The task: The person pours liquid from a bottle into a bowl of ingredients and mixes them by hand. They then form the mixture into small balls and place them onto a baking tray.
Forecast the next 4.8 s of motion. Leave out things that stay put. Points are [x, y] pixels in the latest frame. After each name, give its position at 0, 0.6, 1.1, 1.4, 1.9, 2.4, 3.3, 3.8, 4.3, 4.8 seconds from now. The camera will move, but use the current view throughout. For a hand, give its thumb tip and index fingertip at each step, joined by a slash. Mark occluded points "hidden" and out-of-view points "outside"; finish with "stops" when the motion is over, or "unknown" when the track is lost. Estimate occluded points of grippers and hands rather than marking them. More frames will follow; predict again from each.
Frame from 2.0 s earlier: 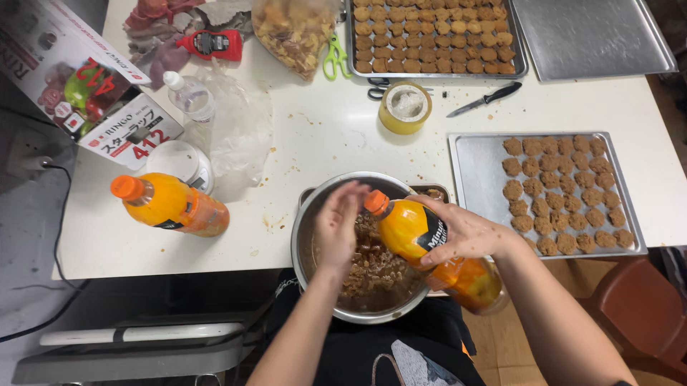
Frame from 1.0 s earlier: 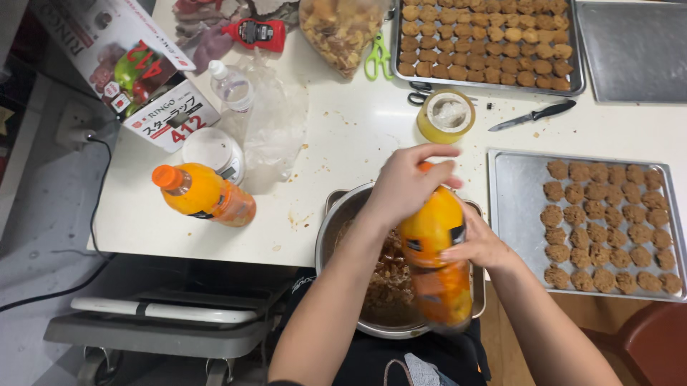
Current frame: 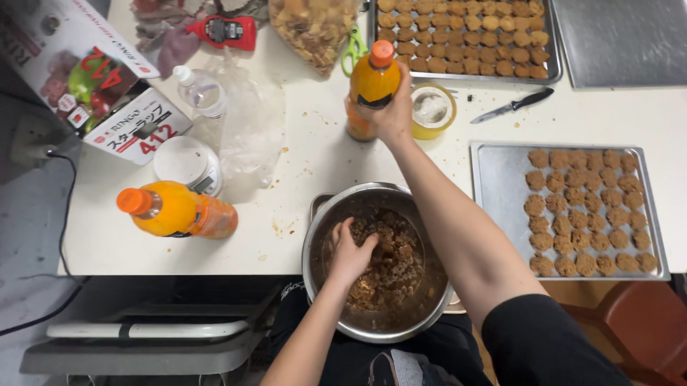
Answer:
brown minced food mixture: [384, 263] [375, 273] [370, 268] stops
left hand: [376, 236]/[347, 217] [373, 257]/[356, 232] [357, 261]/[356, 252] [364, 251]/[356, 257] [363, 244]/[354, 241] [362, 217]/[369, 221] [368, 229]/[366, 234] [363, 239]/[350, 241] [369, 226]/[372, 231] [366, 233]/[347, 224]
right hand: [351, 104]/[395, 62] [377, 265]/[385, 231] [380, 263]/[374, 253] [378, 242]/[393, 257] [366, 259]/[376, 256] [375, 223]/[371, 237] [383, 224]/[388, 239] [365, 249]/[381, 240] [382, 227]/[380, 234] [373, 240]/[388, 213]

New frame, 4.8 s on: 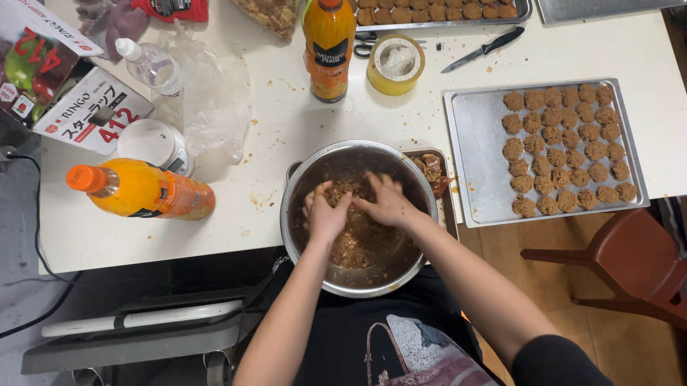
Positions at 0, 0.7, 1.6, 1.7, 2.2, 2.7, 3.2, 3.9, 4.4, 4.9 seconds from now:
left hand: [349, 196]/[329, 190] [328, 184]/[342, 204] [356, 193]/[357, 201] [355, 192]/[351, 200] [344, 206]/[324, 214] [336, 190]/[343, 190] [340, 193]/[345, 211] [357, 189]/[344, 185] [361, 223]/[349, 223] [348, 207]/[344, 213]
right hand: [357, 202]/[369, 173] [352, 185]/[353, 197] [365, 199]/[368, 207] [365, 193]/[373, 205] [352, 213]/[373, 194] [350, 192]/[347, 199] [354, 198]/[365, 179] [356, 218]/[367, 228] [373, 224]/[367, 218] [375, 200]/[369, 202]

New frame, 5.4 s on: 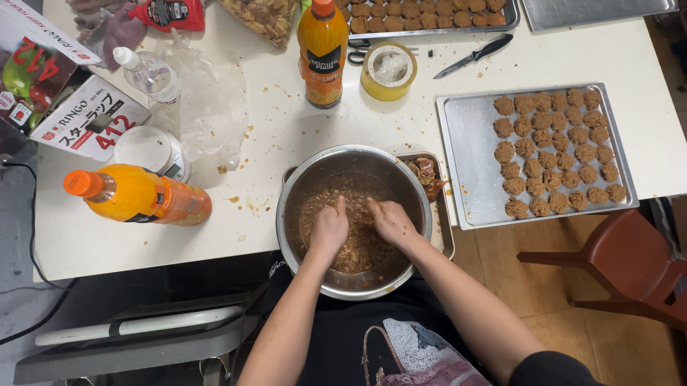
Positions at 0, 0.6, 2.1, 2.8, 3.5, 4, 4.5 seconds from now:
left hand: [341, 196]/[344, 224] [348, 193]/[342, 218] [347, 205]/[329, 194] [349, 197]/[353, 204] [356, 203]/[356, 199] [357, 193]/[360, 190] [357, 200]/[360, 196]
right hand: [371, 201]/[376, 221] [365, 203]/[373, 216] [369, 191]/[372, 186] [370, 193]/[362, 205] [364, 207]/[361, 207] [364, 201]/[359, 196] [361, 208]/[358, 204]

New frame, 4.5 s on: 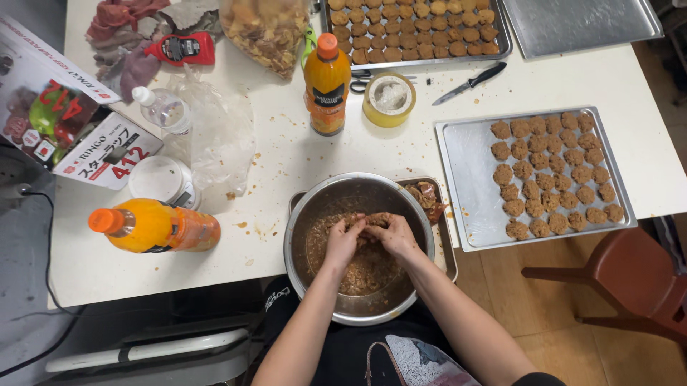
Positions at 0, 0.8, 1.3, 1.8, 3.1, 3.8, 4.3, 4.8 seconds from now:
left hand: [362, 221]/[365, 216] [368, 228]/[371, 231] [365, 229]/[369, 233] [365, 226]/[370, 233] [362, 228]/[347, 218] [347, 213]/[352, 221] [357, 213]/[355, 227] [356, 212]/[354, 217]
right hand: [366, 228]/[363, 225] [370, 229]/[366, 221] [368, 230]/[370, 235] [370, 229]/[371, 232] [361, 236]/[363, 230] [369, 207]/[371, 222] [364, 218]/[362, 211] [363, 218]/[362, 209]

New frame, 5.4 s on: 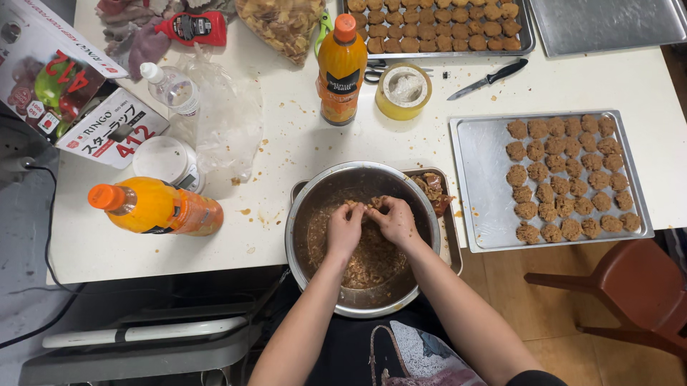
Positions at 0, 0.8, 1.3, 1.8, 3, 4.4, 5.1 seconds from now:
left hand: [361, 205]/[362, 210] [359, 202]/[350, 201] [358, 218]/[359, 220] [352, 201]/[356, 215] [357, 206]/[350, 206] [334, 201]/[345, 199] [358, 217]/[364, 216]
right hand: [368, 210]/[373, 209] [370, 205]/[368, 201] [361, 215]/[366, 217] [369, 197]/[373, 219] [354, 228]/[365, 217] [352, 205]/[346, 209] [372, 222]/[370, 207]

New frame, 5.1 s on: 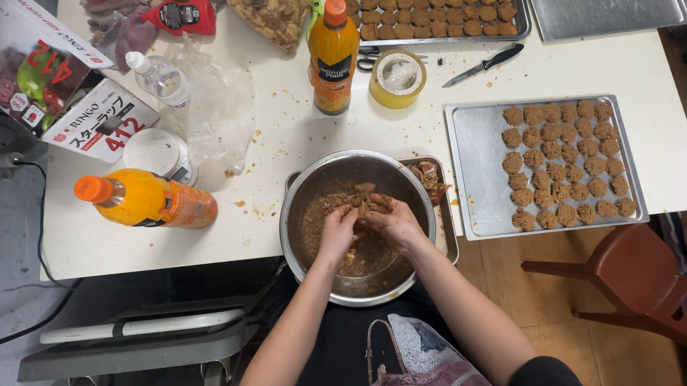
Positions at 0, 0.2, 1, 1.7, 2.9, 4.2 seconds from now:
small pale food scrap: hidden hidden [364, 213] [362, 214] [404, 183] hidden
right hand: [368, 214]/[366, 199] [367, 214]/[366, 199] [366, 220]/[365, 219] [363, 222]/[363, 218] [404, 192]/[404, 192] [370, 193]/[365, 199]

